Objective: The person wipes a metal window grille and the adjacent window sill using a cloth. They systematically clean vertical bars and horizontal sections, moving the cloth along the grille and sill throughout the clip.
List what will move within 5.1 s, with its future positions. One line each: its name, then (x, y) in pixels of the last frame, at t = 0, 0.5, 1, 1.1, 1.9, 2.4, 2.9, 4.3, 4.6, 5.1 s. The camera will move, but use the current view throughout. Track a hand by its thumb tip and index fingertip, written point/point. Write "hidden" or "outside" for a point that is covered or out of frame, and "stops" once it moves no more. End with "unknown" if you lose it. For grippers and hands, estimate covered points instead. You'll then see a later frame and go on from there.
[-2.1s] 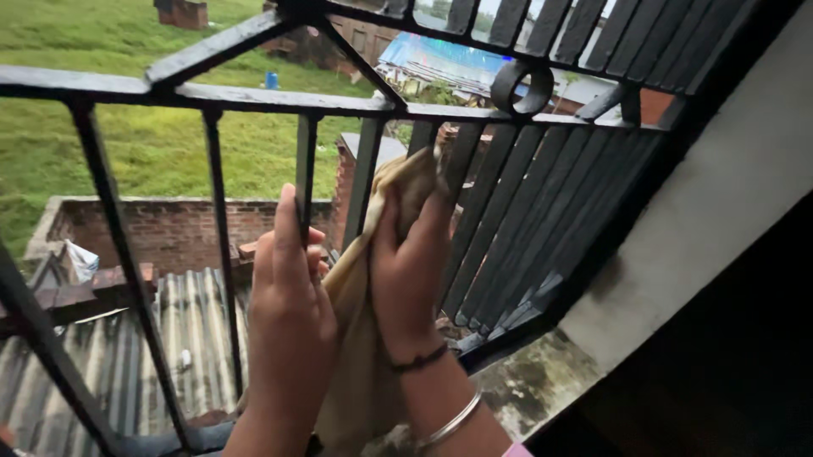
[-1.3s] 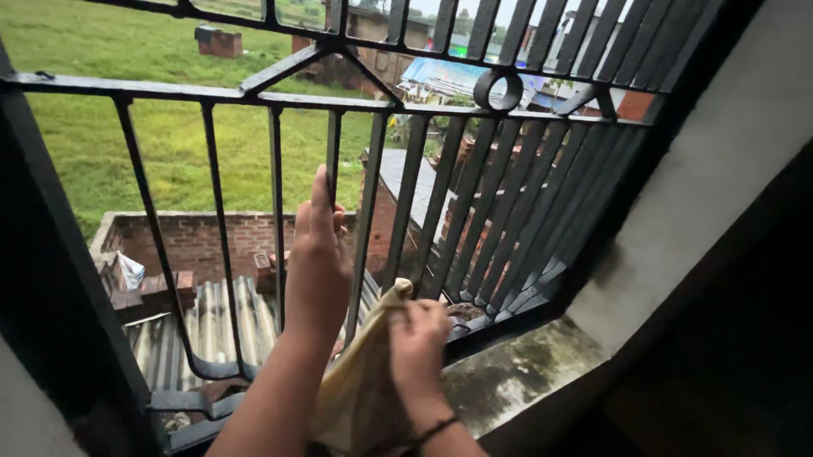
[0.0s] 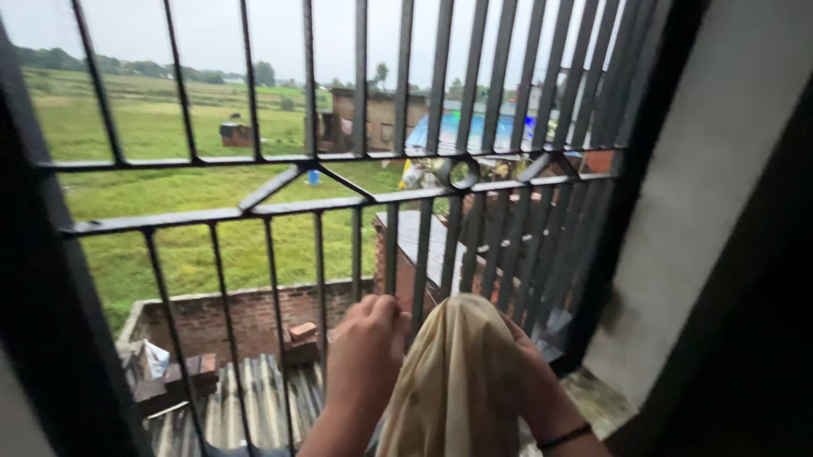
beige cleaning cloth: (451, 378) (365, 367) (346, 404) (338, 439) (318, 440) (296, 407) outside outside outside (257, 425)
left hand: (402, 321)/(393, 321) (308, 325)/(268, 282) (242, 338)/(221, 292) (241, 333)/(220, 290) (233, 341)/(201, 290) (237, 332)/(204, 294) (267, 326)/(238, 289) (235, 312)/(219, 267) (200, 308)/(165, 260) (207, 277)/(222, 275)
right hand: (491, 332)/(480, 310) (373, 263)/(399, 228) (382, 267)/(391, 255) (376, 320)/(396, 293) (367, 332)/(368, 304) (326, 253)/(330, 238) (343, 427)/(364, 392) (269, 386)/(289, 365) outside/(332, 425) (290, 274)/(312, 243)

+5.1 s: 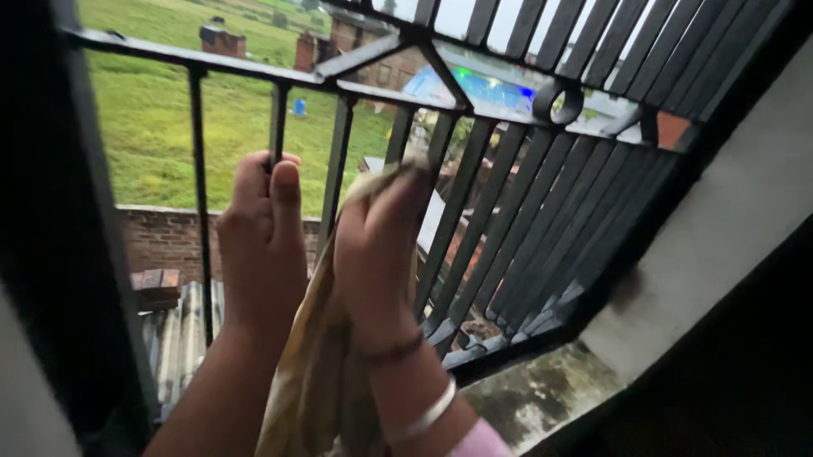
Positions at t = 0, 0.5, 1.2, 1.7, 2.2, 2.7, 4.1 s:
beige cleaning cloth: (324, 349) (323, 366) (382, 406) (329, 315) (287, 356) (271, 446) outside
left hand: (287, 166)/(290, 171) (294, 172)/(294, 183) (272, 169)/(282, 184) (236, 185)/(224, 114) (190, 218)/(161, 169) (167, 242)/(178, 228) (137, 293)/(155, 241)
right hand: (370, 185)/(403, 150) (370, 238)/(378, 219) (347, 388)/(364, 354) (353, 164)/(347, 130) (309, 198)/(311, 179) (276, 369)/(287, 370) (225, 337)/(230, 323)

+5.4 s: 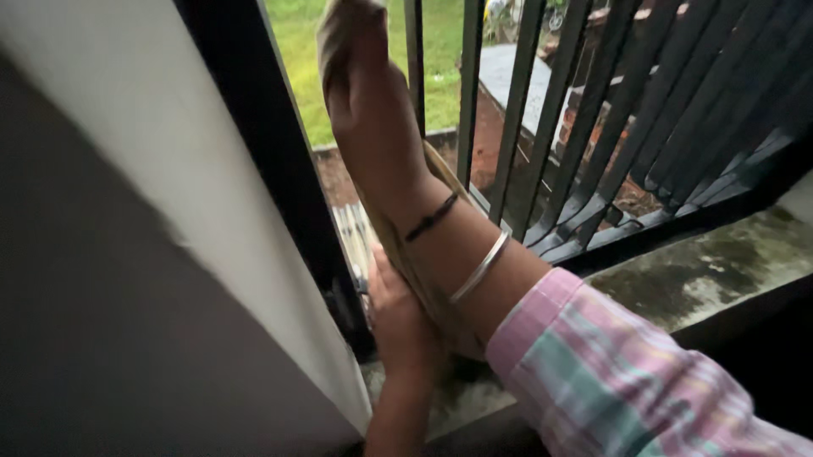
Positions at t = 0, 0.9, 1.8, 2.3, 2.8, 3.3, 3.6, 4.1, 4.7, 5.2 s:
beige cleaning cloth: (413, 273) (467, 295) (326, 244) (304, 246) (269, 217) (284, 225) (301, 271) (393, 340) (546, 243) (491, 300)
left hand: (432, 273)/(370, 240) (446, 325)/(418, 277) (400, 330)/(337, 297) (403, 348)/(353, 305) (423, 322)/(362, 277) (415, 357)/(366, 298) (423, 360)/(398, 315) (463, 410)/(454, 364) (510, 271)/(507, 257) (373, 268)/(359, 244)
right hand: (337, 55)/(351, 10) (391, 277)/(393, 264) (247, 67)/(245, 16) (301, 208)/(304, 169) (240, 109)/(239, 73) (292, 196)/(293, 150) (301, 250)/(303, 199) (428, 316)/(425, 309) (620, 171)/(625, 131) (499, 248)/(502, 224)

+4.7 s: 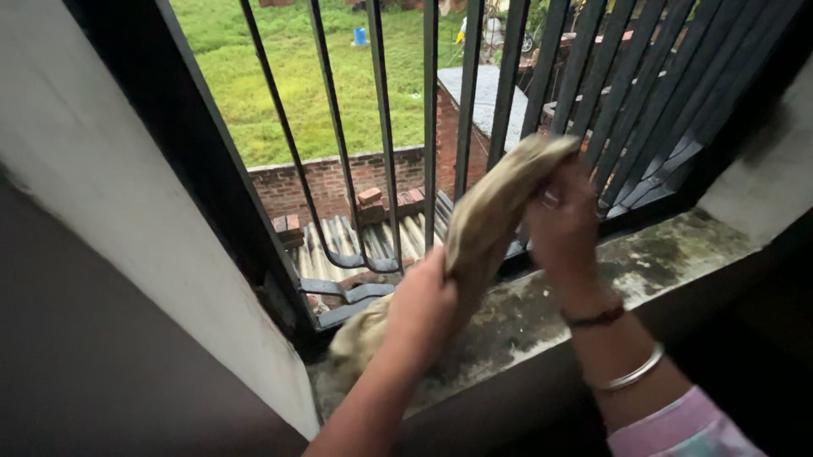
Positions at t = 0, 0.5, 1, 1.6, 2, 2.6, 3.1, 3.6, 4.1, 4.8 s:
beige cleaning cloth: (473, 248) (420, 297) (428, 300) (400, 303) (382, 322) (426, 315) (427, 322) (429, 316) (398, 325) (406, 341)
left hand: (447, 274)/(445, 262) (316, 270)/(307, 249) (287, 279)/(313, 258) (335, 277)/(356, 272) (305, 267)/(312, 250) (294, 256)/(302, 228) (305, 260)/(308, 233) (316, 257)/(312, 231) (320, 253)/(308, 224) (323, 255)/(308, 224)
right hand: (526, 183)/(528, 149) (428, 251)/(430, 229) (326, 279)/(341, 247) (382, 309)/(390, 266) (361, 275)/(360, 243) (336, 281)/(328, 245) (339, 286)/(329, 253) (338, 279)/(336, 259) (406, 291)/(396, 265) (393, 290)/(381, 260)

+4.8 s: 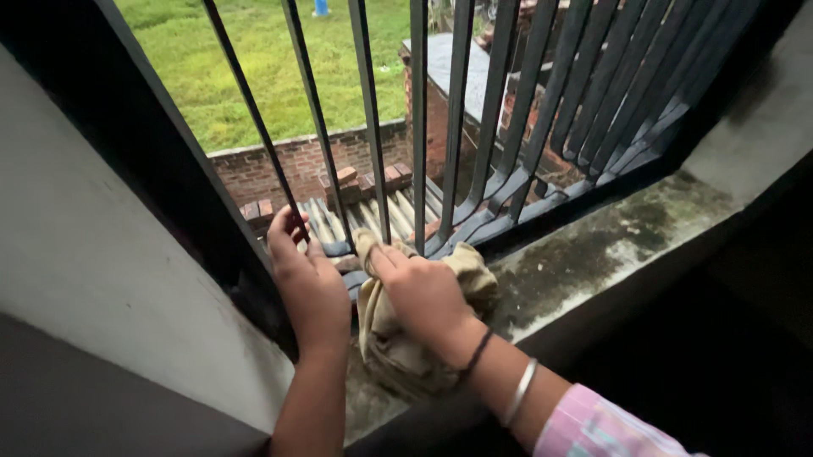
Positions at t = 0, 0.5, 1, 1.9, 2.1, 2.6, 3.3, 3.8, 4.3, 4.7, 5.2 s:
beige cleaning cloth: (409, 328) (402, 334) (410, 294) (388, 286) (415, 280) (419, 297) (399, 298) (399, 324) (399, 331) (408, 292) (406, 307)
left hand: (311, 243)/(291, 209) (309, 246)/(287, 210) (238, 253)/(282, 218) (302, 225)/(293, 220) (306, 225)/(306, 222) (310, 220)/(312, 217) (318, 241)/(310, 229) (314, 243)/(303, 228) (313, 244)/(303, 231) (314, 241)/(302, 226) (313, 247)/(302, 233)
right hand: (390, 275)/(375, 243) (394, 292)/(365, 247) (319, 255)/(311, 211) (398, 257)/(413, 235) (358, 272)/(359, 224) (372, 264)/(365, 240) (401, 286)/(410, 240) (376, 263)/(377, 243) (422, 309)/(407, 288) (425, 273)/(436, 226) (423, 286)/(426, 270)

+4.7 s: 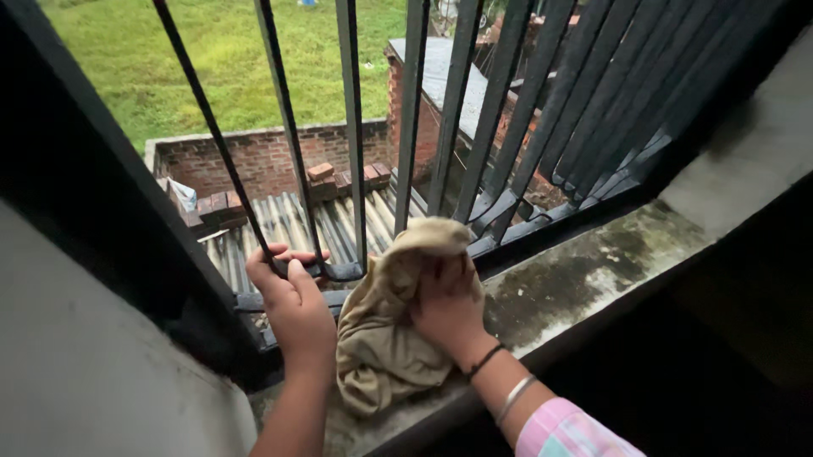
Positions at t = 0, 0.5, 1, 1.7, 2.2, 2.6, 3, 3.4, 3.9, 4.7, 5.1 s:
beige cleaning cloth: (394, 317) (391, 334) (410, 310) (399, 339) (427, 317) (418, 320) (437, 301) (452, 273) (452, 297) (449, 290) (448, 302)
right hand: (412, 297)/(426, 249) (410, 312)/(413, 294) (442, 270)/(434, 225) (442, 332)/(424, 302) (460, 271)/(460, 241) (449, 269)/(440, 241) (492, 245)/(475, 232) (475, 221)/(466, 180) (469, 259)/(446, 239) (461, 233)/(456, 216) (454, 293)/(451, 274)

